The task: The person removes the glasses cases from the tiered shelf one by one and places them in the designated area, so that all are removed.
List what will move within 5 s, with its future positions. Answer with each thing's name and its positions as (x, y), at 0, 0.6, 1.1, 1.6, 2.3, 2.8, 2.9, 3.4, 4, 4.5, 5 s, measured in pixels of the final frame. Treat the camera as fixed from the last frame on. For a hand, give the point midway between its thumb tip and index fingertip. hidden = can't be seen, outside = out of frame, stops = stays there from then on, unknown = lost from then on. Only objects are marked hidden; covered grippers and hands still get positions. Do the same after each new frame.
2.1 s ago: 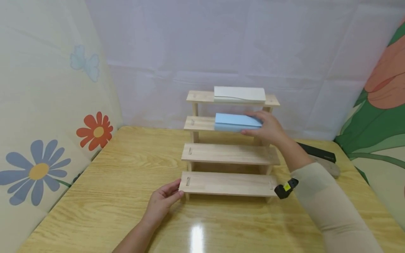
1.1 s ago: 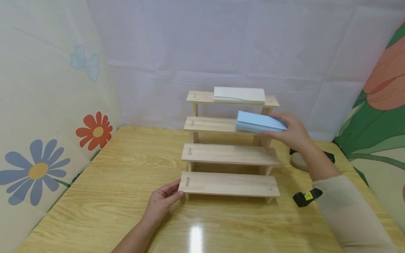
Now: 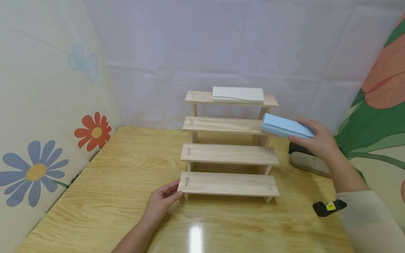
light blue glasses case: (287, 128) (300, 134) (308, 139) (314, 152) (315, 167) (314, 173) (314, 174) (313, 176) stops
right hand: (279, 128) (291, 134) (299, 139) (305, 152) (306, 167) (305, 172) (305, 173) (303, 176) (302, 177) (301, 177) (306, 178)

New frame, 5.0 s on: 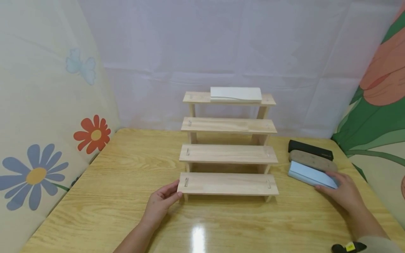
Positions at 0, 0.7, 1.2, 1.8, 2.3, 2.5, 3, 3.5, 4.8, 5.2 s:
light blue glasses case: (313, 176) (315, 176) (318, 174) (319, 170) (320, 169) (321, 168) (320, 168) (320, 168) (311, 167) (311, 167)
right hand: (306, 177) (313, 176) (317, 173) (320, 169) (322, 167) (323, 167) (323, 166) (319, 159) (291, 130) (281, 120)

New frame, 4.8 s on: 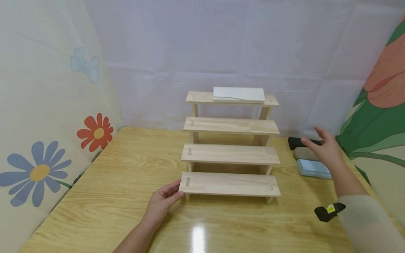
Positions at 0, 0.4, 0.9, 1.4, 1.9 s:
right hand: (294, 131) (284, 121) (272, 108) (261, 100) unknown

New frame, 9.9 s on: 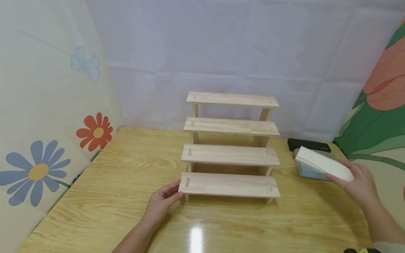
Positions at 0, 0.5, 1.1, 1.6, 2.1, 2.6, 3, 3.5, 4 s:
white glasses case: (323, 164) (327, 175) (329, 187) (327, 192) (326, 192) (327, 193) (329, 192) (329, 190) hidden
right hand: (318, 167) (321, 176) (323, 187) (320, 190) (320, 191) (320, 191) (327, 189) (331, 188) unknown

